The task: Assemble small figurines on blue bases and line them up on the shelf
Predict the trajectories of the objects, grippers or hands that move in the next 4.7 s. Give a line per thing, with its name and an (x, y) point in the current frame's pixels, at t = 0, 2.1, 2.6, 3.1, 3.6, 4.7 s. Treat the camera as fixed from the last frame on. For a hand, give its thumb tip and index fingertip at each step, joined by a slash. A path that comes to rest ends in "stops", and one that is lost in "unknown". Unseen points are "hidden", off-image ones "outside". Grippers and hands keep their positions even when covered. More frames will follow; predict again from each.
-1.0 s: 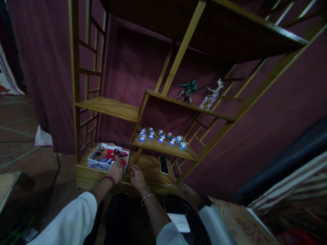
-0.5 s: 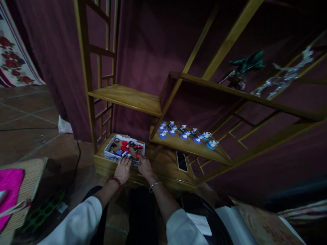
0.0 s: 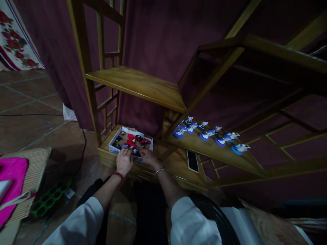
left hand: (131, 154)/(134, 151) (123, 145)/(123, 143) (120, 140)/(121, 134) unknown

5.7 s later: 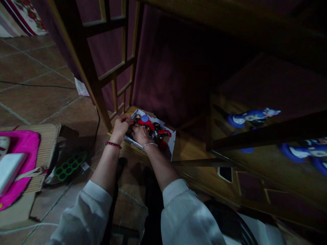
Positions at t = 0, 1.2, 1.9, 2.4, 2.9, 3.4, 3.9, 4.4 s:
light blue round base: hidden hidden (148, 127) (164, 136) (161, 134) (156, 134) stops
left hand: (132, 120)/(132, 118) (133, 121)/(133, 118) (134, 122)/(135, 119) (142, 132)/(144, 127) (141, 131)/(144, 125) (144, 133)/(148, 130) (153, 144)/(155, 141) (154, 143)/(155, 143)

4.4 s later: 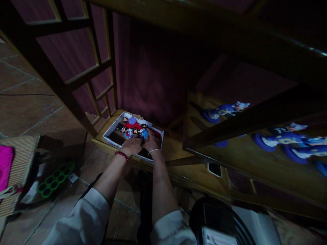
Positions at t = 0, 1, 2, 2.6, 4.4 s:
light blue round base: (145, 134) (145, 138) hidden hidden (144, 143)
left hand: (141, 145)/(142, 145) (142, 144)/(143, 147) (139, 135)/(143, 131) (140, 138)/(144, 133) (135, 123)/(135, 119)
right hand: (147, 139)/(147, 128) (148, 140)/(146, 135) unknown

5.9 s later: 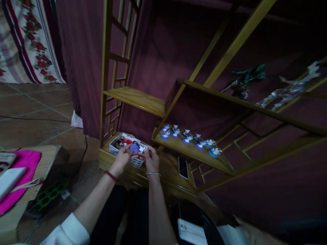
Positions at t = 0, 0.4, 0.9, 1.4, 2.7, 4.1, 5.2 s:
purple round base: (134, 148) (134, 164) (126, 207) outside (124, 206) (141, 208) (150, 221)
small purple and white figurine: (143, 149) (144, 160) (145, 187) (148, 215) (139, 190) (144, 201) (153, 217)
left hand: (133, 151)/(135, 144) (137, 166)/(137, 153) (135, 213)/(135, 175) (134, 244)/(137, 202) (128, 204)/(132, 187) (138, 202)/(140, 202) (148, 215)/(145, 211)
right hand: (145, 148)/(145, 146) (145, 161)/(146, 155) (143, 195)/(149, 175) (146, 222)/(151, 199) (137, 196)/(141, 181) (144, 204)/(138, 195) (155, 222)/(148, 212)

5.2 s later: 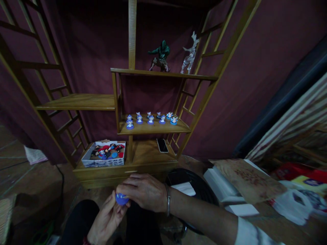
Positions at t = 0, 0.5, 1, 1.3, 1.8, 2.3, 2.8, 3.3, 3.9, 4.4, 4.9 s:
purple round base: (121, 199) (123, 201) (123, 196) (121, 189) (118, 189) (115, 188) (108, 187) (107, 188) (113, 197) (116, 204) (117, 209)
small purple and white figurine: (122, 195) (125, 198) (124, 192) (123, 180) (119, 181) (121, 179) (117, 180) (116, 182) (123, 193) (126, 199) (128, 202)
left hand: (121, 197)/(121, 196) (124, 195)/(123, 197) (121, 190)/(124, 191) (116, 186)/(124, 185) (113, 187)/(122, 185) (111, 192)/(118, 182) (108, 195)/(109, 177) (109, 196)/(108, 179) (116, 208)/(112, 188) (117, 215)/(115, 194) (117, 221)/(120, 200)
right hand: (125, 197)/(117, 193) (128, 202)/(119, 197) (125, 196)/(116, 191) (124, 188)/(117, 173) (120, 190)/(112, 173) (119, 186)/(117, 174) (116, 186)/(112, 175) (116, 187)/(110, 178) (119, 200)/(115, 190) (121, 206)/(118, 199) (119, 211)/(119, 205)

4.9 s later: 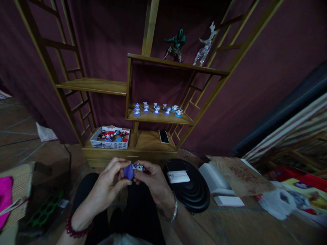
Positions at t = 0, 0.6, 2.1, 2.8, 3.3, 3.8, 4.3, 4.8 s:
purple round base: (129, 172) (126, 170) (120, 165) (122, 168) (119, 164) (121, 172) (119, 194) (116, 203)
small purple and white figurine: (138, 167) (136, 167) (126, 159) (124, 161) (123, 159) (123, 168) (121, 190) (116, 200)
left hand: (129, 181)/(132, 166) (127, 179)/(128, 164) (119, 166)/(120, 159) (118, 168)/(121, 161) (117, 165)/(118, 158) (119, 169)/(121, 165) (118, 188)/(116, 189) (119, 188)/(125, 182)
right hand: (132, 172)/(131, 170) (130, 171)/(130, 164) (125, 164)/(124, 154) (125, 166)/(120, 156) (124, 164)/(119, 153) (124, 172)/(118, 166) (123, 195)/(117, 192) (114, 210)/(114, 198)

